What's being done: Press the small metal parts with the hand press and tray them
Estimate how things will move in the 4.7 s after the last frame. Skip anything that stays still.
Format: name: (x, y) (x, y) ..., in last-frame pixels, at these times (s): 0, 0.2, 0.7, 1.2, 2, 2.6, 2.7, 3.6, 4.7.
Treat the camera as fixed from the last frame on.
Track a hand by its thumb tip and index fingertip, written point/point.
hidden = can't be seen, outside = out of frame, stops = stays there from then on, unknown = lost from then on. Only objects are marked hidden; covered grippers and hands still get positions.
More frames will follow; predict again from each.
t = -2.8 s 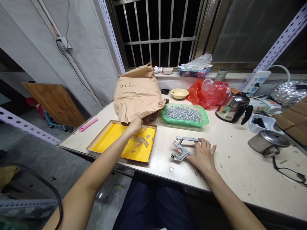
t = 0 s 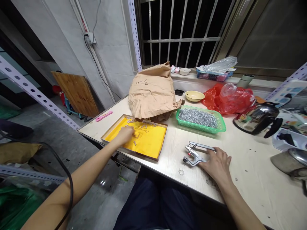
silver metal hand press pliers: (196, 155) (196, 154) (196, 154) (194, 154) (199, 149) (197, 150) (196, 150) (200, 148) (197, 152)
left hand: (133, 135)/(135, 137) (123, 120)/(127, 118) (128, 120)/(129, 120) (151, 127)/(150, 126) (191, 153)/(189, 151) (191, 152)/(188, 152) (192, 149)/(189, 151) (200, 115)/(196, 115) unknown
right hand: (198, 158)/(207, 151) (198, 158)/(207, 151) (198, 159)/(207, 151) (196, 158)/(206, 150) (199, 150)/(215, 143) (201, 150)/(211, 146) (202, 151)/(210, 149) (201, 150)/(216, 147) (198, 155)/(210, 149)

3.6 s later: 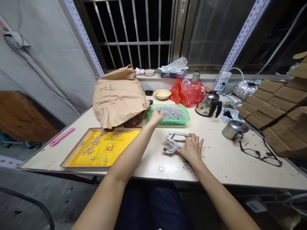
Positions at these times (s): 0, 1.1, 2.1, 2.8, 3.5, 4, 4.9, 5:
silver metal hand press pliers: (174, 143) (173, 148) (170, 148) (168, 147) (173, 146) (172, 147) stops
right hand: (175, 145)/(186, 138) (173, 150)/(182, 141) (170, 149)/(180, 137) (172, 149)/(178, 148) (174, 148)/(183, 139) (172, 149)/(181, 140) (171, 149)/(181, 137) (171, 149)/(180, 138)

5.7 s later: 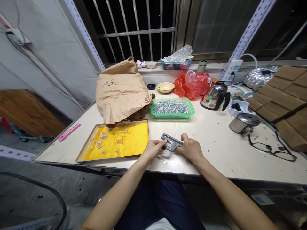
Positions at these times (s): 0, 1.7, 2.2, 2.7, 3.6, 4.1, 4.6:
left hand: (168, 141)/(167, 146) (112, 134)/(115, 132) unknown

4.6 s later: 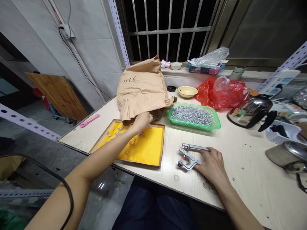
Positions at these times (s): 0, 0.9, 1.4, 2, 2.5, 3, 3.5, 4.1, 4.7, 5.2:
silver metal hand press pliers: (190, 157) (191, 155) (190, 154) (203, 140) (201, 143) stops
small metal part: hidden hidden (181, 153) (194, 145) (191, 147) (191, 147) (191, 145) (189, 145) (190, 146) (192, 147)
right hand: (191, 161)/(200, 151) (191, 160)/(201, 150) (193, 157)/(203, 147) (204, 142)/(217, 130) (202, 144)/(216, 131) (202, 144)/(217, 132) (201, 144)/(217, 132) (200, 144)/(216, 133) (202, 143)/(216, 131) (203, 143)/(215, 132)

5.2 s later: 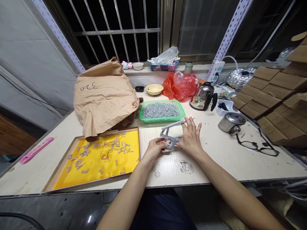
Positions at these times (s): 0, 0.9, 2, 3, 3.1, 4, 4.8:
silver metal hand press pliers: (172, 137) (170, 139) (171, 139) (170, 139) (168, 137) (180, 125) (171, 136)
left hand: (169, 146)/(166, 139) (167, 146)/(164, 138) (167, 147)/(161, 138) (168, 147)/(164, 150) (165, 142)/(162, 146) (135, 127)/(136, 126) (132, 152)/(129, 158)
right hand: (174, 136)/(181, 123) (176, 141)/(178, 139) (172, 140)/(176, 131) (171, 140)/(177, 133) (172, 139)/(177, 128) (180, 133)/(185, 124) (172, 141)/(179, 126)

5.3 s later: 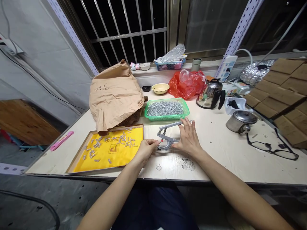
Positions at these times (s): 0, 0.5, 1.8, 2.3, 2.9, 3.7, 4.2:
silver metal hand press pliers: (168, 137) (167, 137) (165, 139) (168, 138) (179, 127) (169, 137) (169, 138)
small metal part: hidden hidden hidden hidden hidden (153, 140) (162, 145)
left hand: (162, 142)/(161, 144) (162, 141)/(162, 143) (157, 140)/(160, 147) (165, 145)/(164, 147) (152, 110)/(151, 111) (155, 140)/(153, 141) (166, 145)/(163, 147)
right hand: (169, 142)/(177, 125) (168, 142)/(176, 125) (172, 141)/(176, 139) (171, 139)/(177, 124) (178, 130)/(189, 121) (170, 140)/(179, 125) (169, 141)/(178, 126)

